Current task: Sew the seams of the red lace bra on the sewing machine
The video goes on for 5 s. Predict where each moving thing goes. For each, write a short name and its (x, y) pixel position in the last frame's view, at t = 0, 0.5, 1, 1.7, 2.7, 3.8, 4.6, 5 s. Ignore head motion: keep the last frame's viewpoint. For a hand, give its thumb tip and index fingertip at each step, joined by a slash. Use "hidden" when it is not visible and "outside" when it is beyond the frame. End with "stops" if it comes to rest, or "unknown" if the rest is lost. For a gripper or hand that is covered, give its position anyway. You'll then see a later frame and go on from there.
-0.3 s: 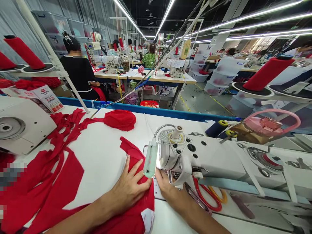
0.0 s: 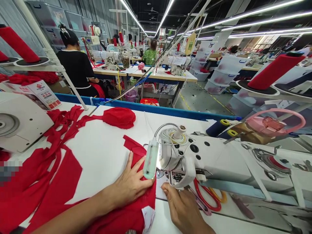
red lace bra: (134, 209) (137, 208) (136, 210) (137, 206) (140, 195) (138, 184) (140, 189) (141, 190)
left hand: (148, 185)/(155, 179) (149, 181)/(156, 178) (149, 179)/(156, 178) (149, 179)/(155, 181) (149, 181)/(157, 180) (157, 187)/(156, 190) (156, 198)/(157, 188) (155, 195)/(157, 188)
right hand: (171, 191)/(164, 191) (172, 192)/(162, 190) (173, 203)/(155, 191) (175, 206)/(156, 189) (178, 198)/(160, 186) (170, 198)/(160, 196) (169, 195)/(166, 207) (171, 198)/(159, 195)

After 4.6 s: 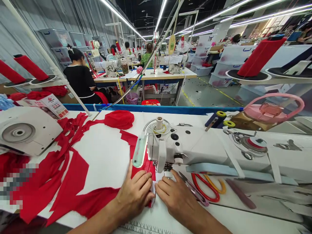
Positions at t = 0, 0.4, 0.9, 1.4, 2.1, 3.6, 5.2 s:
red lace bra: (136, 182) (138, 182) (139, 179) (137, 175) (137, 171) (135, 165) outside
left hand: (152, 189)/(153, 181) (151, 187)/(153, 180) (147, 177)/(152, 178) (151, 182)/(154, 178) (146, 175)/(153, 173) (146, 169)/(153, 169) outside
right hand: (164, 186)/(161, 198) (165, 188)/(155, 187) (171, 186)/(155, 177) (172, 188)/(155, 175) (173, 187)/(155, 172) (173, 187)/(157, 178) outside

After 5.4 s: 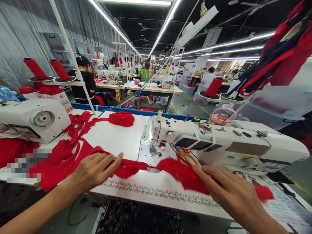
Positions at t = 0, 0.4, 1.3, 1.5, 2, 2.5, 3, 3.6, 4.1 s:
red lace bra: (154, 170) (147, 174) (148, 175) stops
left hand: (110, 161)/(123, 158) (125, 186)/(135, 180) (144, 183)/(147, 168) (155, 205)/(154, 186) (155, 210)/(154, 186) (143, 177)/(146, 162) (143, 178)/(145, 159) (145, 180)/(145, 159) (146, 180)/(145, 159)
right hand: (207, 178)/(191, 171) (173, 193)/(161, 186) (160, 177)/(152, 171) (153, 175)/(153, 180) (156, 171)/(154, 174) (151, 181)/(151, 161) stops

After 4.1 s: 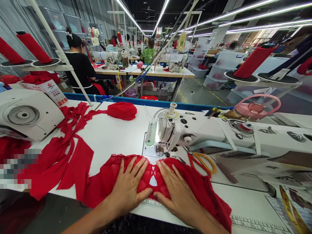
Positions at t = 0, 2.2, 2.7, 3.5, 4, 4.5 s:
yellow and white measuring tape: hidden hidden hidden (164, 194) (170, 200) (161, 192)

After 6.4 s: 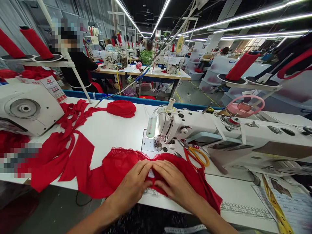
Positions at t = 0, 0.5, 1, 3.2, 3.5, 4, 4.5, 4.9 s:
red lace bra: (151, 174) (150, 173) (150, 173) (163, 176) (158, 173) (158, 172) (148, 174) (147, 173)
left hand: (148, 177)/(153, 163) (148, 190)/(149, 161) (148, 192)/(149, 161) unknown
right hand: (159, 180)/(152, 165) (156, 200)/(153, 162) (158, 193)/(153, 163) (172, 195)/(158, 183) (177, 190)/(166, 179) (170, 182)/(159, 169) (159, 180)/(149, 166) (157, 185)/(150, 165)

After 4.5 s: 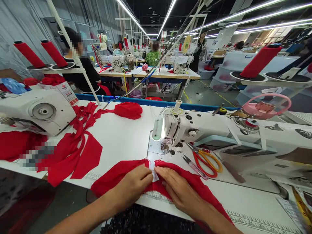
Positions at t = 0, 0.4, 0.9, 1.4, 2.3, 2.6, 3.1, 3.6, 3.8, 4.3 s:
left hand: (147, 179)/(156, 180) (142, 185)/(152, 173) (137, 196)/(151, 170) (136, 196)/(152, 170) (136, 197)/(152, 170) stops
right hand: (166, 184)/(155, 169) (163, 189)/(156, 168) (163, 202)/(154, 167) (163, 203)/(154, 167) (163, 206)/(156, 169) (163, 208)/(155, 169) (163, 209)/(155, 170) (162, 205)/(155, 169) (163, 205)/(155, 169) (171, 207)/(165, 188)

